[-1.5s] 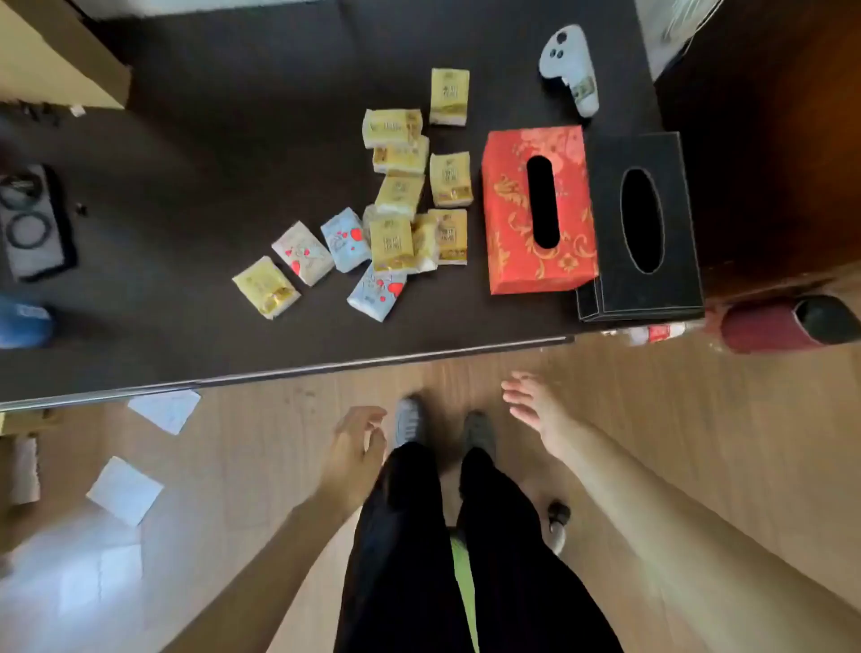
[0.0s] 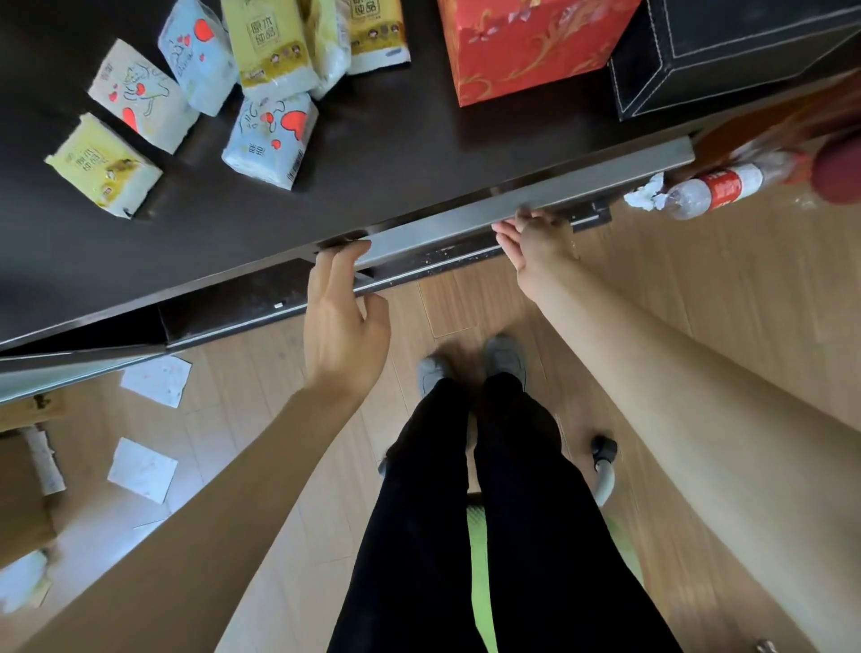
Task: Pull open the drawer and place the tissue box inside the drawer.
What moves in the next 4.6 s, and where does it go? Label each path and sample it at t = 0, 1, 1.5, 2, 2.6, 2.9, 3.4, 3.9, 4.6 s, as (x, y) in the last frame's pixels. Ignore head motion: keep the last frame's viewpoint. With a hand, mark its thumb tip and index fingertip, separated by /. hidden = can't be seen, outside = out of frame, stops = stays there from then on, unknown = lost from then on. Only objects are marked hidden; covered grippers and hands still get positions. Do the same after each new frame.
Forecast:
drawer with silver front trim: (504, 209) (517, 261) (517, 292) (520, 310) stops
red patterned tissue box: (531, 40) (531, 40) (531, 40) (531, 40) outside outside outside (489, 44) (498, 319)
black leather tissue box: (727, 47) (727, 47) (727, 47) (727, 47) outside outside outside (740, 45) (650, 325)
left hand: (364, 297)/(366, 243) (433, 378)/(428, 343) (444, 415)/(446, 396) (462, 384)/(473, 390) outside (649, 12)/outside (622, 46)/outside (612, 281)/(512, 195) (587, 477)/(526, 410)
right hand: (515, 217)/(525, 213) (557, 331)/(555, 335) (576, 367)/(567, 364) (583, 348)/(568, 357) outside (661, 58)/outside (621, 101)/outside (638, 285)/(763, 154) (631, 464)/(685, 374)

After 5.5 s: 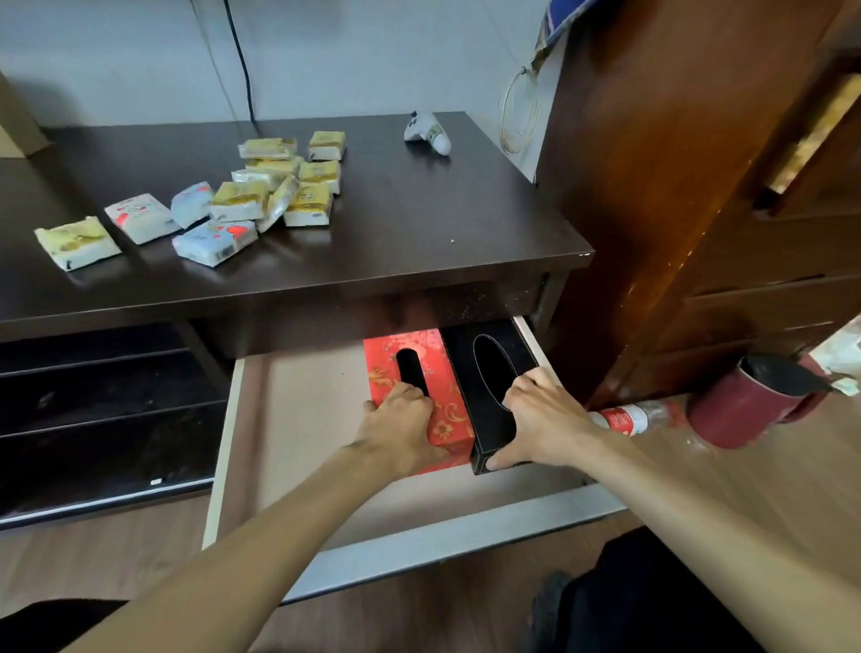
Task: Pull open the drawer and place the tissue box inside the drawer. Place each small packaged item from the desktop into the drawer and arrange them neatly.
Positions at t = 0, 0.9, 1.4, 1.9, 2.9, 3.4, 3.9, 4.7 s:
red patterned tissue box: (418, 394) (432, 449) (435, 449) (440, 462) (452, 436) stops
black leather tissue box: (498, 384) (522, 435) (524, 439) (529, 445) (497, 404) stops
yellow tissue packet: (309, 205) (309, 205) (309, 205) (309, 205) (312, 207) (381, 203) (421, 216) (339, 388)
yellow tissue packet: (319, 175) (319, 175) (319, 175) (319, 175) (319, 175) (336, 189) (353, 205) (267, 416)
left hand: (457, 452)/(427, 425) (460, 530)/(428, 544) (468, 554)/(436, 542) (438, 517)/(440, 505) (258, 191)/(255, 172) (334, 172)/(331, 160) (364, 211)/(357, 178) (280, 445)/(273, 389)
right hand: (484, 465)/(512, 412) (515, 460)/(552, 490) (516, 484)/(551, 504) (499, 444)/(526, 467) (288, 223)/(290, 189) (370, 196)/(381, 203) (401, 214)/(409, 198) (319, 404)/(329, 376)

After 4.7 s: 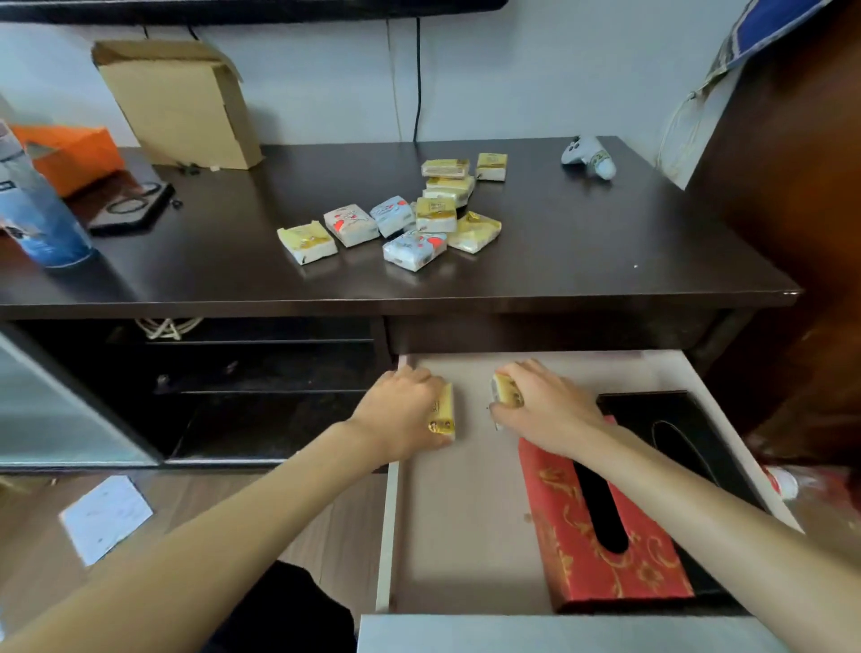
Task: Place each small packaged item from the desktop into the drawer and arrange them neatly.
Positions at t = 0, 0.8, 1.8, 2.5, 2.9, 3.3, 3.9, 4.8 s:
yellow tissue packet: (509, 393) (474, 415) (467, 409) stops
yellow tissue packet: (307, 241) (307, 241) (307, 241) (315, 244) (308, 253) (290, 254) (440, 443) (439, 457)
pale pink cartoon tissue packet: (351, 225) (351, 225) (351, 225) (351, 225) (346, 227) (338, 199) (494, 409) (471, 459)
left hand: (453, 438)/(443, 385) (440, 428)/(438, 402) (443, 301)/(442, 314) (323, 239)/(300, 222) (315, 265)/(293, 231) (297, 270)/(276, 223) (439, 471)/(427, 441) (422, 470)/(425, 450)
right hand: (493, 406)/(498, 381) (469, 441)/(475, 408) (499, 300)/(510, 327) (403, 203)/(387, 194) (356, 231)/(331, 194) (330, 225)/(336, 174) (480, 431)/(498, 402) (474, 482)/(466, 447)

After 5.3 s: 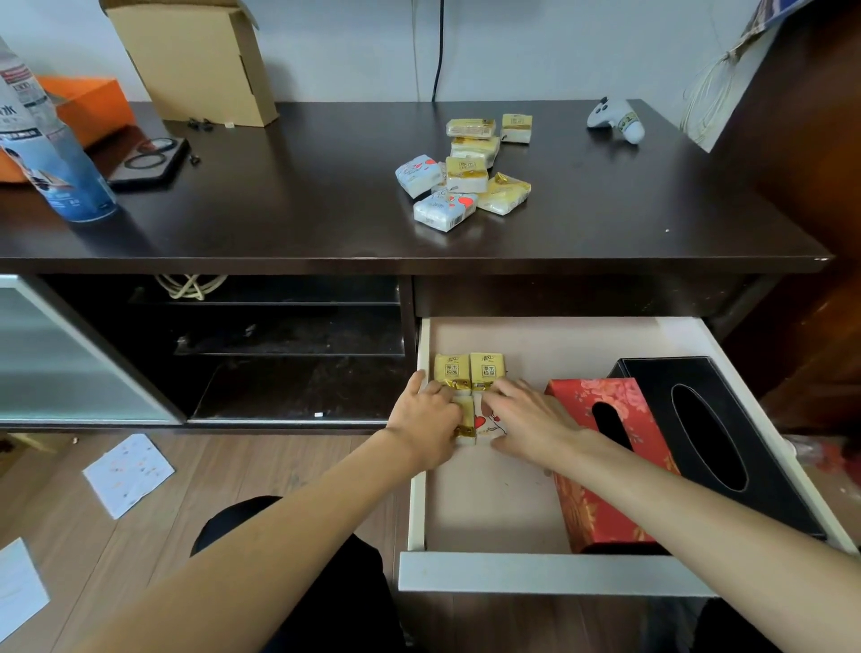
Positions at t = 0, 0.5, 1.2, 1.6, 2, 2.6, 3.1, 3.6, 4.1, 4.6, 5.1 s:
yellow tissue packet: (468, 158) (468, 158) (469, 159) (469, 159) (447, 111) (405, 139) (440, 163) (468, 390) (466, 467) (465, 476) (464, 475)
yellow tissue packet: (471, 128) (471, 128) (471, 128) (471, 128) (478, 127) (471, 113) (538, 153) (528, 376) (524, 465) (520, 486) (508, 483)
left hand: (462, 433)/(452, 416) (460, 313)/(464, 312) (477, 134)/(460, 133) (496, 154)/(471, 143) (463, 107)/(440, 91) (415, 141)/(393, 115) (461, 168)/(439, 118) (484, 392)/(462, 380) (485, 473)/(459, 452) (474, 494)/(476, 449) (454, 489)/(463, 453)
right hand: (496, 435)/(489, 411) (518, 308)/(518, 319) (530, 162)/(522, 152) (522, 147)/(513, 134) (497, 114)/(489, 99) (468, 102)/(472, 103) (538, 134)/(536, 131) (530, 380)/(537, 377) (533, 474)/(528, 444) (520, 514)/(522, 460) (514, 509)/(508, 460)

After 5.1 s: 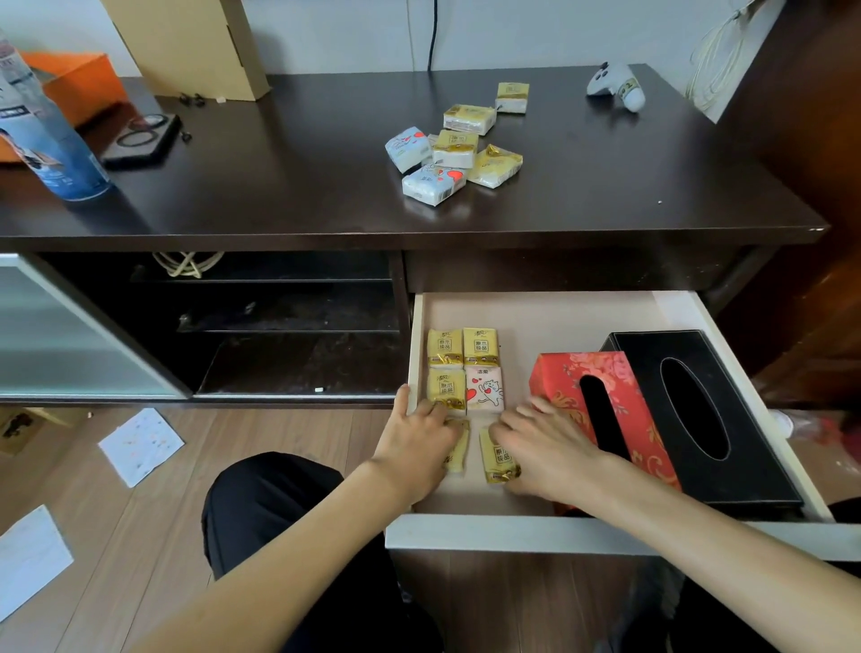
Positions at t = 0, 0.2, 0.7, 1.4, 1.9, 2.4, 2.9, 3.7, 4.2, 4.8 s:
yellow tissue packet: (453, 446) (451, 442) (449, 439) (444, 426) stops
yellow tissue packet: (498, 454) (493, 445) (480, 436) stops
light blue cartoon tissue packet: (433, 184) (433, 184) (433, 184) (433, 184) (441, 182) (404, 185) (408, 231) (460, 480) (460, 480) (451, 489)
yellow tissue packet: (455, 148) (455, 148) (455, 148) (455, 148) (455, 148) (460, 145) (511, 232) (513, 477) (513, 463) (507, 485)
left hand: (443, 458)/(453, 424) (442, 453)/(444, 425) (442, 454)/(442, 425) (444, 281)/(442, 271) (454, 185)/(428, 171) (405, 203)/(391, 170) (428, 256)/(414, 219) (462, 446)/(461, 451) (465, 447)/(466, 449) (456, 467)/(451, 461)
right hand: (501, 477)/(497, 432) (490, 473)/(490, 427) (479, 462)/(482, 423) (532, 249)/(530, 262) (489, 173)/(494, 142) (438, 162)/(454, 126) (497, 233)/(492, 194) (509, 507)/(525, 479) (503, 501)/(521, 464) (504, 479)/(481, 445)

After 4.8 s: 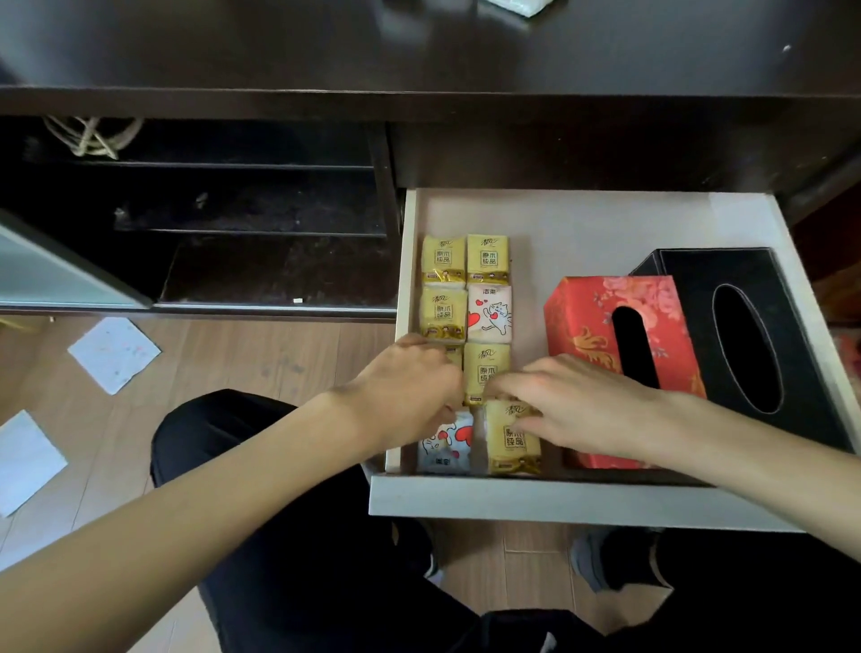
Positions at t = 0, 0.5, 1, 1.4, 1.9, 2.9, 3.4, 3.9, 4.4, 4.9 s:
yellow tissue packet: (513, 436) (502, 438) (490, 440) stops
yellow tissue packet: outside outside outside outside outside outside outside outside (452, 261) (456, 254)
yellow tissue packet: outside outside outside outside outside outside outside outside (558, 242) (499, 243)
left hand: (453, 412)/(447, 403) (458, 400)/(454, 393) (435, 394)/(445, 376) (446, 404)/(446, 384) (451, 205)/(456, 213) outside outside outside (455, 299)/(469, 225) (444, 266)/(467, 209)
right hand: (508, 425)/(484, 385) (495, 419)/(471, 390) (482, 414)/(479, 401) (498, 432)/(502, 413) (547, 167)/(555, 189) outside outside outside (531, 277)/(562, 245) (489, 268)/(498, 221)

